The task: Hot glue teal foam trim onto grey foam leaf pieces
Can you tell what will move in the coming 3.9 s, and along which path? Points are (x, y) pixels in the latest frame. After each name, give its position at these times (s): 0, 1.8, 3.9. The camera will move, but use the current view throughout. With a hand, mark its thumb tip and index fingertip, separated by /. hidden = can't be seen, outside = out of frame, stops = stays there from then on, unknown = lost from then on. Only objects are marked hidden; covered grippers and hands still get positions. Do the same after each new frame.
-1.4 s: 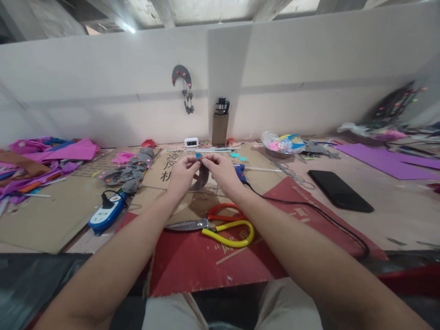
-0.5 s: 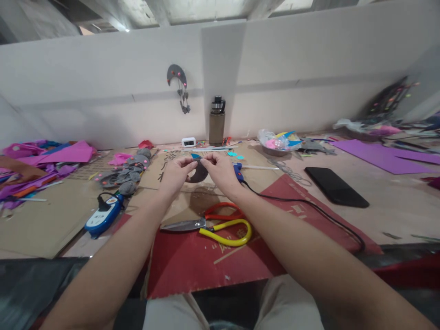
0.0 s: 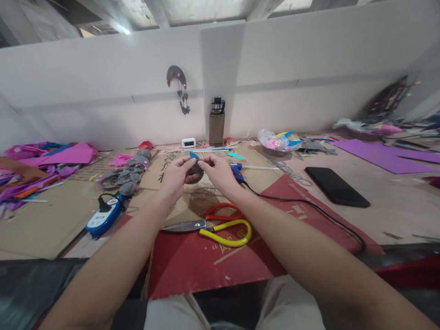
grey foam crescent with teal tip and string: (195, 170) (180, 164) (181, 161)
blue hot glue gun: (236, 171) (205, 151) (222, 172)
left hand: (197, 159)/(196, 159) (182, 154)/(183, 157) (183, 155)/(185, 156)
right hand: (199, 162)/(199, 164) (204, 165)/(203, 154) (224, 166)/(229, 171)

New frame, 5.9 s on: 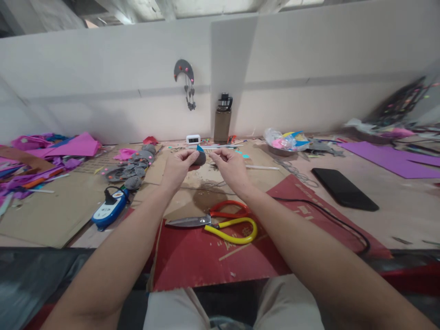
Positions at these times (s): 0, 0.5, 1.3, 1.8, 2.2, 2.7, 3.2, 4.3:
grey foam crescent with teal tip and string: (199, 158) (198, 158) (204, 161) (202, 163) (202, 165) (203, 165) (207, 159) (190, 158)
left hand: (202, 152)/(202, 154) (201, 152)/(200, 156) (205, 154)/(205, 158) (204, 154)/(200, 158) (206, 153)/(200, 156) (206, 153)/(201, 155) (214, 159)/(206, 154) (184, 145)/(183, 147)
right hand: (211, 153)/(210, 159) (206, 160)/(208, 157) (208, 155)/(209, 157) (208, 154)/(210, 158) (206, 156)/(210, 158) (206, 156)/(211, 158) (209, 152)/(211, 154) (226, 148)/(228, 156)

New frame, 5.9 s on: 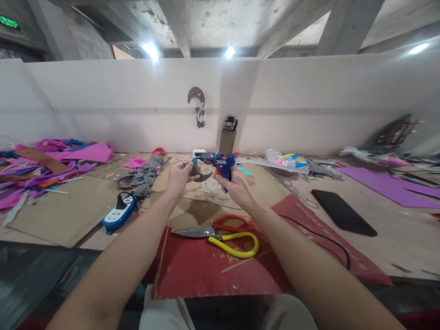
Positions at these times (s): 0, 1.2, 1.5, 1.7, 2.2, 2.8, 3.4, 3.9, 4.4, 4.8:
grey foam crescent with teal tip and string: (196, 171) (196, 170) (196, 170) (196, 170) (194, 169) (195, 166) (208, 173) (210, 174) stops
blue hot glue gun: (222, 164) (220, 165) (220, 165) (219, 165) (233, 173) (249, 182) stops
left hand: (195, 162)/(195, 163) (194, 162)/(195, 163) (194, 161)/(195, 163) (195, 161)/(195, 164) (190, 159)/(191, 161) (200, 163)/(201, 163) (209, 166)/(206, 168) (212, 167)/(209, 169) (213, 168)/(211, 169) (214, 168)/(213, 170)

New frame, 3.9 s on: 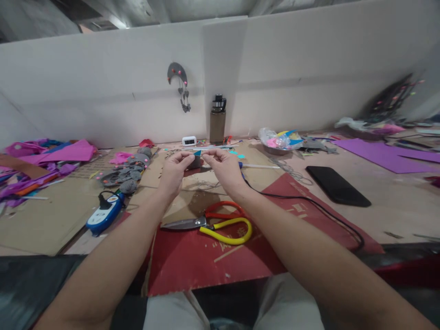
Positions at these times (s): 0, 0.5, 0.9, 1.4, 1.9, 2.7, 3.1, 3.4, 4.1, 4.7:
grey foam crescent with teal tip and string: (196, 163) (197, 164) (198, 166) (199, 172) (195, 157) (181, 148) (175, 142) (183, 154) (191, 160) (196, 161)
right hand: (203, 155)/(202, 156) (204, 155)/(201, 155) (206, 155)/(203, 156) (205, 155)/(204, 157) (202, 158)/(200, 157) (200, 164)/(190, 154) (199, 166)/(190, 153) (201, 164)/(192, 153) (202, 164)/(193, 156) (205, 154)/(207, 155)

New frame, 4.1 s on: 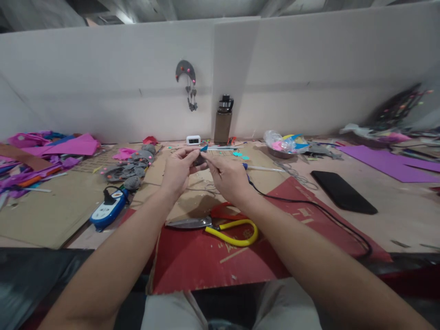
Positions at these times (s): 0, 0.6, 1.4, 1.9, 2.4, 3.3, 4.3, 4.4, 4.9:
grey foam crescent with teal tip and string: (199, 159) (204, 160) (208, 161) (207, 162) (207, 167) (209, 167) (199, 156) (194, 155) (159, 135)
left hand: (202, 150)/(199, 151) (206, 152)/(203, 153) (209, 155)/(207, 156) (211, 154)/(208, 157) (210, 154)/(207, 158) (210, 158)/(205, 154) (196, 149)/(192, 150) (189, 146)/(185, 147) (147, 134)/(142, 139)
right hand: (210, 163)/(200, 154) (214, 153)/(214, 154) (213, 153)/(214, 157) (212, 155)/(213, 157) (210, 156)/(211, 159) (210, 155)/(205, 154) (203, 166)/(203, 159) (201, 169)/(200, 166) (200, 178)/(200, 185)

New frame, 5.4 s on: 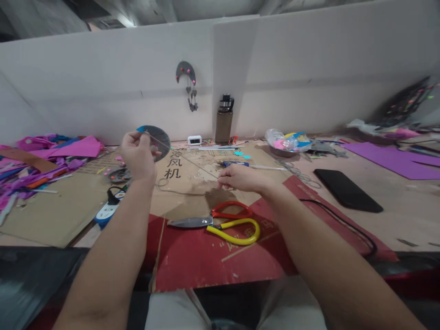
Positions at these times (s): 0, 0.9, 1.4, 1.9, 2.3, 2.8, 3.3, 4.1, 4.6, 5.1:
grey foam crescent with teal tip and string: (158, 138) (209, 163) (206, 167) (203, 160) (192, 157) stops
blue hot glue gun: (236, 165) (236, 165) (236, 165) (236, 165) (236, 165) (236, 150) (213, 146) stops
left hand: (149, 131)/(146, 136) (210, 156)/(207, 156) (208, 155)/(207, 155) (200, 155)/(200, 155) (187, 150)/(186, 151) (188, 149)/(190, 151) (190, 150)/(189, 155) stops
right hand: (219, 180)/(220, 188) (211, 154)/(213, 159) (211, 157)/(214, 160) (205, 166)/(207, 168) (233, 150)/(235, 157) (236, 163)/(234, 160) (216, 160)/(215, 150) (214, 161)/(213, 144) stops

